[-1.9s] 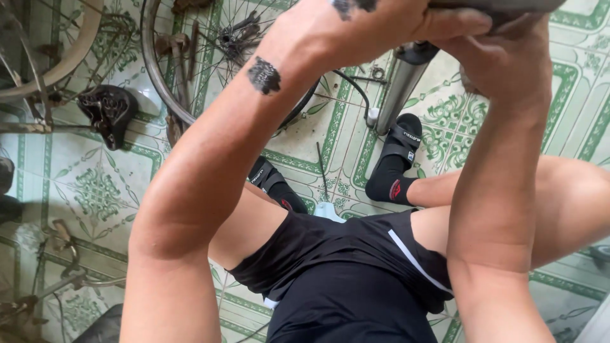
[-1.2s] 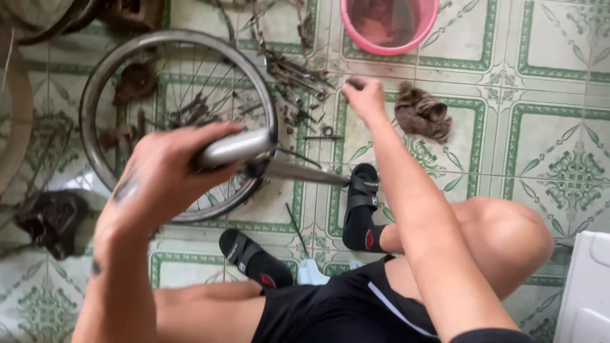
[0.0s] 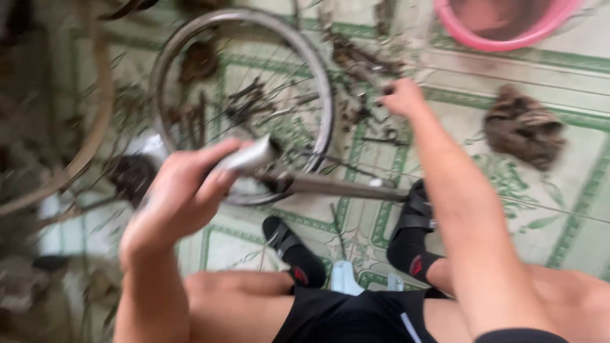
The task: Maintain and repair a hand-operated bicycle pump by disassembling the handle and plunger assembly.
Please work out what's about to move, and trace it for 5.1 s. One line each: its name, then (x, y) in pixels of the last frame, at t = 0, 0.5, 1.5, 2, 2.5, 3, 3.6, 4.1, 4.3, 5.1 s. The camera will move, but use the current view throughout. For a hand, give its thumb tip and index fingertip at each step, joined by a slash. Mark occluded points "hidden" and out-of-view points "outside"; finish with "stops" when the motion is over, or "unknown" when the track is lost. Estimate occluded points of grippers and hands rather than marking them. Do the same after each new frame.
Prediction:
silver bicycle floor pump: (310, 183) (299, 187) (291, 176) (290, 177) (292, 174) (284, 164) (283, 163) (284, 174) (284, 175) (281, 170)
left hand: (238, 166)/(249, 143) (204, 134)/(235, 138) (199, 158)/(199, 135) (193, 162)/(195, 157) (195, 164)/(199, 157) (192, 175)/(185, 139) (194, 175)/(186, 141) (198, 182)/(204, 151) (197, 182)/(204, 152) (194, 171)/(198, 148)
right hand: (380, 101)/(385, 93) (386, 113)/(389, 103) (383, 94)/(386, 90) (390, 90)/(393, 83) (367, 83)/(374, 71) (383, 77)/(393, 73) (332, 96)/(341, 91) (368, 83)/(371, 75) (365, 88)/(366, 77) (372, 99)/(370, 93)

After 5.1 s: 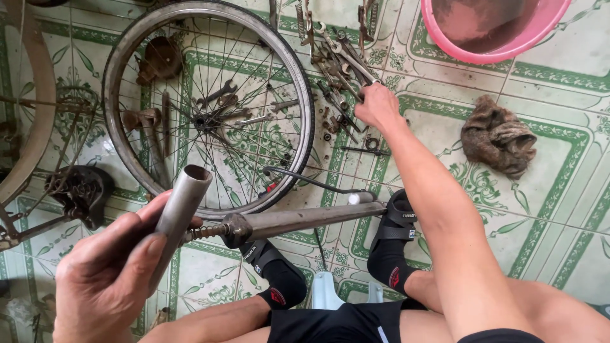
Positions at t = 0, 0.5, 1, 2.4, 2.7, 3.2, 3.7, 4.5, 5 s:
silver bicycle floor pump: (274, 223) (281, 223) (277, 202) outside outside outside (290, 338) outside outside
steel open-ended wrench: hidden hidden hidden outside outside outside outside (296, 316) outside
left hand: (163, 237)/(166, 203) (160, 245)/(160, 217) (189, 233)/(166, 195) outside/(163, 306) outside/(192, 339) outside (264, 325)/(230, 276) outside outside
right hand: (364, 105)/(360, 97) (338, 59)/(337, 35) (340, 45)/(345, 36) outside outside outside outside (312, 316)/(340, 311) outside

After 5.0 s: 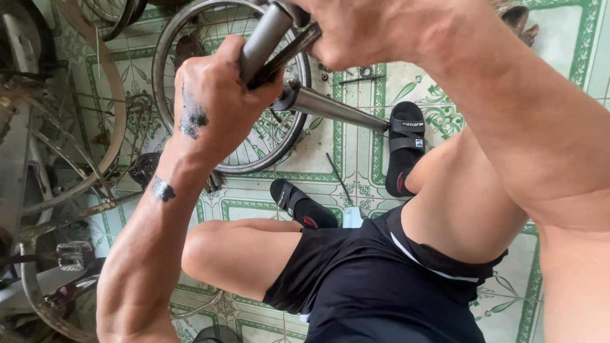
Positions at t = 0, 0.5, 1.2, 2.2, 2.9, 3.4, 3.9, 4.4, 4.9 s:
silver bicycle floor pump: (319, 105) (311, 68) (298, 106) (295, 106) (301, 113) (312, 115) (311, 104) (324, 90) (323, 90)
steel open-ended wrench: (289, 53) (300, 49) (317, 43) (329, 46) outside outside outside hidden hidden
left hand: (278, 68)/(248, 66) (258, 38)/(231, 36) (249, 78)/(263, 54) (246, 74)/(271, 43) (295, 87)/(286, 69) (310, 88)/(320, 65) (300, 67)/(311, 29) (318, 12)/outside (317, 10)/outside

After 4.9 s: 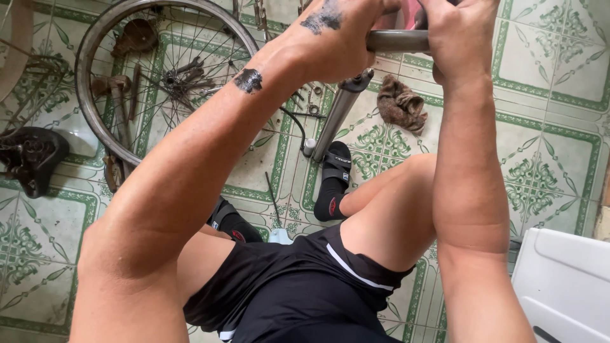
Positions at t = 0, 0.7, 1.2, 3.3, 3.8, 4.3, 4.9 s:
silver bicycle floor pump: (343, 103) (343, 104) (349, 107) (227, 99) (200, 104) (198, 114) (204, 121)
left hand: (366, 43)/(398, 23) (373, 62)/(378, 37) (340, 108)/(332, 38) (233, 84)/(221, 79) (182, 82)/(182, 86) (131, 87)/(147, 91) (141, 102)/(159, 100)
right hand: outside/(425, 20) outside/(412, 10) outside/(421, 1) (433, 71)/(427, 80) unknown

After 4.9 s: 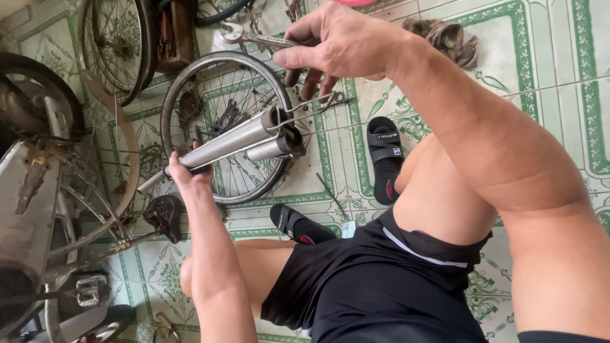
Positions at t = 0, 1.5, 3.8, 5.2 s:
silver bicycle floor pump: (219, 148) (207, 136) (152, 236) (152, 236)
steel open-ended wrench: (272, 41) (337, 104) hidden (392, 119)
left hand: (171, 154)/(185, 145) (283, 115)/(278, 115) (238, 181)/(216, 143) unknown
right hand: (279, 59)/(284, 69) (326, 115)/(331, 111) unknown

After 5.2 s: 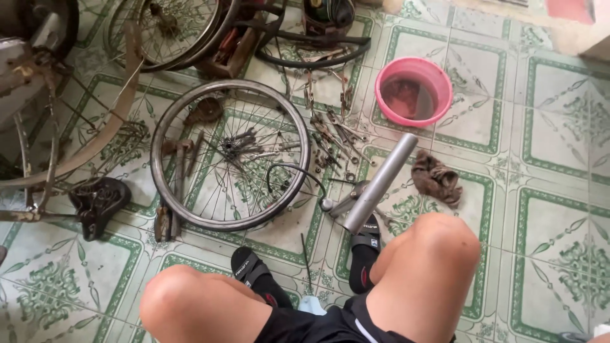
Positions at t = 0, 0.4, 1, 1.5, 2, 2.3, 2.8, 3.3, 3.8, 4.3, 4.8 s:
silver bicycle floor pump: (364, 195) (364, 195) (354, 180) (357, 186) (378, 190) (367, 175) (362, 128) (361, 133) (377, 59) (362, 118) (360, 138)

